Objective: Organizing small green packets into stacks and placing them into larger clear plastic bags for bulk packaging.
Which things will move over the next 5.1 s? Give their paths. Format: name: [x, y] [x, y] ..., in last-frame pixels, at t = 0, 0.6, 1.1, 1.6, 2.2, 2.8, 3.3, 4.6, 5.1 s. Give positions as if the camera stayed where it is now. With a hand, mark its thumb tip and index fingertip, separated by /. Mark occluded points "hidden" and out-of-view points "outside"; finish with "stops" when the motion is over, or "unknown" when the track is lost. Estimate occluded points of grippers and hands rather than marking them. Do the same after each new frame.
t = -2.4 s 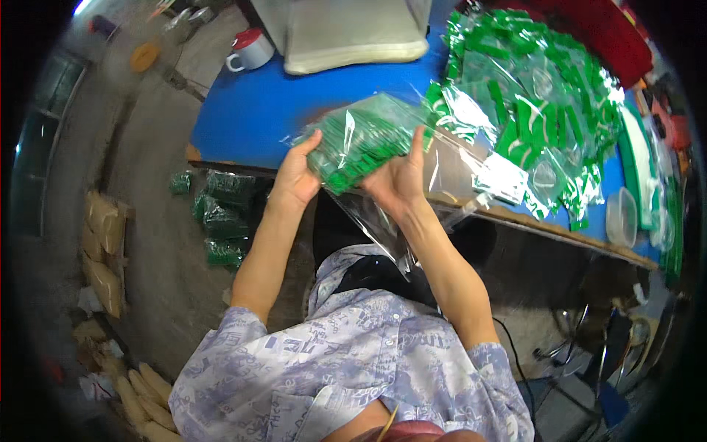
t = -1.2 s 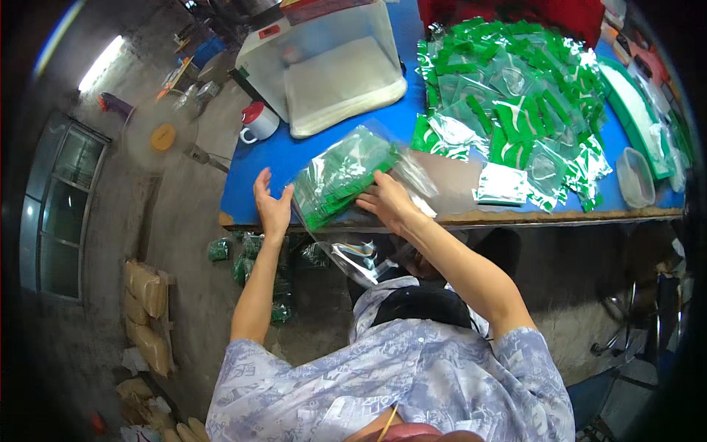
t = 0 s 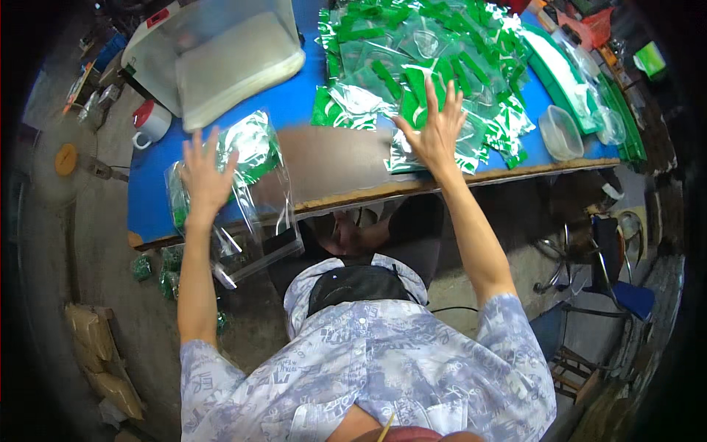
large clear plastic bag of green packets: [234, 182] [195, 182] [192, 189] stops
stack of small green packets: [409, 152] [409, 152] [307, 188] [319, 201] [305, 200] [280, 199] [280, 208] [305, 203] [322, 200]
small clear packet with green header: [353, 107] [353, 107] [353, 107] [353, 107] [353, 107] [307, 137] hidden hidden hidden
small clear packet with green header: hidden hidden hidden hidden hidden [354, 133] [337, 133] [361, 156] hidden
left hand: [237, 156]/[215, 133] [216, 167]/[206, 140] [312, 197]/[323, 187] [316, 211]/[324, 208] [310, 224]/[310, 214] [287, 229]/[267, 207] [289, 232]/[288, 220] [305, 230]/[304, 216] [321, 226]/[323, 212]
right hand: [396, 118]/[428, 82] [360, 120]/[363, 94] [342, 183]/[342, 176] [391, 171]/[378, 154] [342, 176]/[358, 141] [313, 154]/[319, 151] [307, 164]/[311, 148] [345, 181]/[357, 181] [397, 155]/[406, 159]

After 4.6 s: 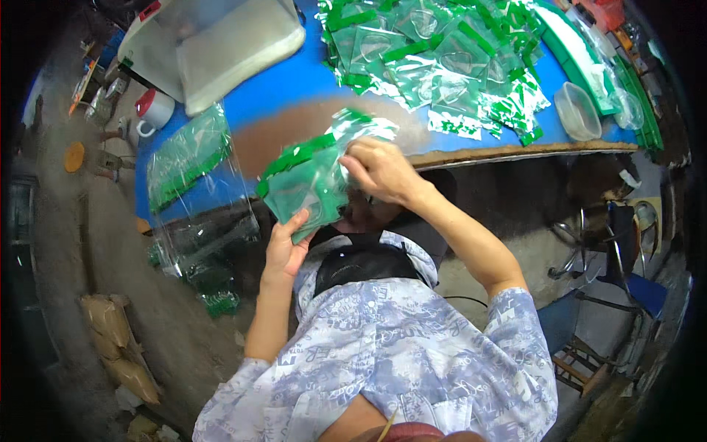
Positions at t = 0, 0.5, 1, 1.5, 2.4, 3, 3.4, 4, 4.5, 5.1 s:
stack of small green packets: [304, 186] [322, 181] [328, 179] [327, 185] [324, 186] [312, 185] [306, 189] [320, 187] [303, 193] [300, 188]
left hand: [306, 212]/[306, 199] [322, 208]/[326, 194] [333, 202]/[339, 187] [321, 209]/[330, 197] [326, 204]/[328, 189] [309, 217]/[308, 197] [306, 215]/[308, 198] [316, 217]/[318, 200] [308, 223]/[308, 205] [304, 217]/[304, 201]
right hand: [343, 161]/[357, 160] [398, 132]/[409, 135] [378, 152]/[384, 132] [392, 126]/[404, 105] [347, 160]/[351, 157] [362, 79]/[353, 64] [332, 147]/[346, 139] [345, 85]/[359, 64] [337, 174]/[323, 159] [338, 128]/[346, 122]

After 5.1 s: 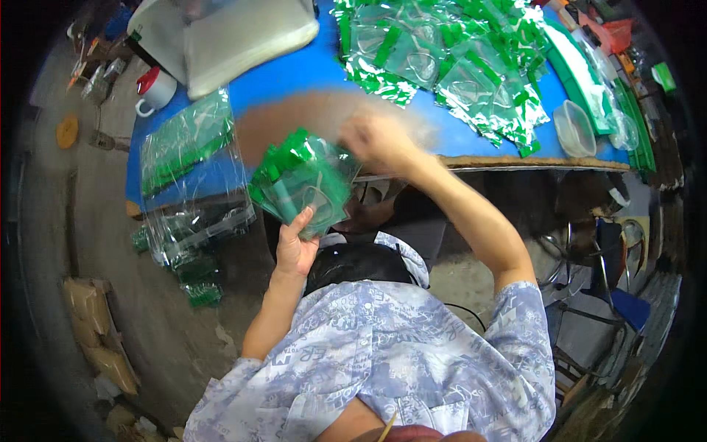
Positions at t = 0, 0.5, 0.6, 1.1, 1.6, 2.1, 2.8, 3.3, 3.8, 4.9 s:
stack of small green packets: [302, 183] [302, 180] [307, 179] [293, 198] [288, 197] [337, 211] [306, 191] [317, 184] [295, 192] [283, 198]
small clear packet with green header: hidden [352, 103] [352, 103] [329, 112] hidden hidden hidden hidden hidden hidden
small clear packet with green header: hidden [405, 100] [405, 100] [405, 100] [405, 100] [405, 100] [352, 98] [338, 150] hidden hidden
small green packet: hidden hidden hidden hidden hidden hidden [369, 34] [369, 34] [343, 131] [326, 170]
left hand: [306, 212]/[305, 197] [307, 212]/[306, 194] [308, 211]/[307, 194] [293, 233]/[295, 209] [291, 222]/[295, 203] [325, 252]/[325, 212] [296, 224]/[310, 204] [309, 218]/[318, 202] [292, 230]/[295, 208] [268, 232]/[290, 206]
right hand: [349, 127]/[357, 122] [359, 166]/[362, 148] [386, 140]/[390, 124] [340, 137]/[356, 110] [336, 176]/[327, 141] [374, 144]/[365, 146] [368, 139]/[364, 104] [378, 172]/[359, 152] [359, 173]/[352, 124] [346, 181]/[351, 160]

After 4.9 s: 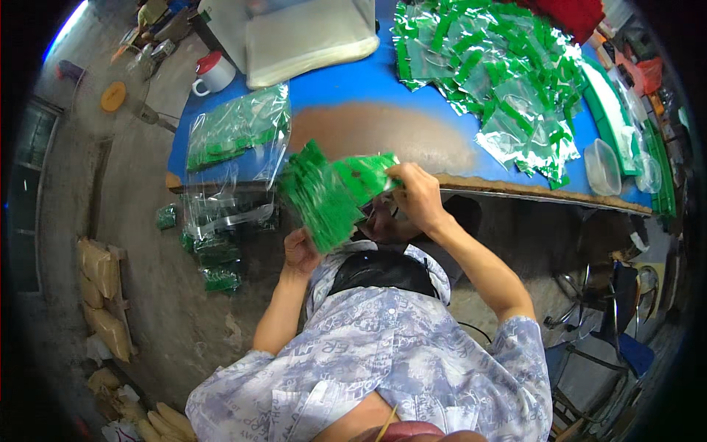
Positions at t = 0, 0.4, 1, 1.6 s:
stack of small green packets: [320, 199] [339, 189] [344, 193] [346, 133]
small clear packet with green header: [506, 135] [506, 130] [428, 138] hidden
left hand: [301, 229]/[325, 207] [311, 225]/[327, 202] [324, 229]/[342, 211] [354, 179]/[337, 142]
right hand: [383, 189]/[390, 171] [468, 142]/[488, 133] [420, 160]/[428, 139] [366, 178]/[405, 82]

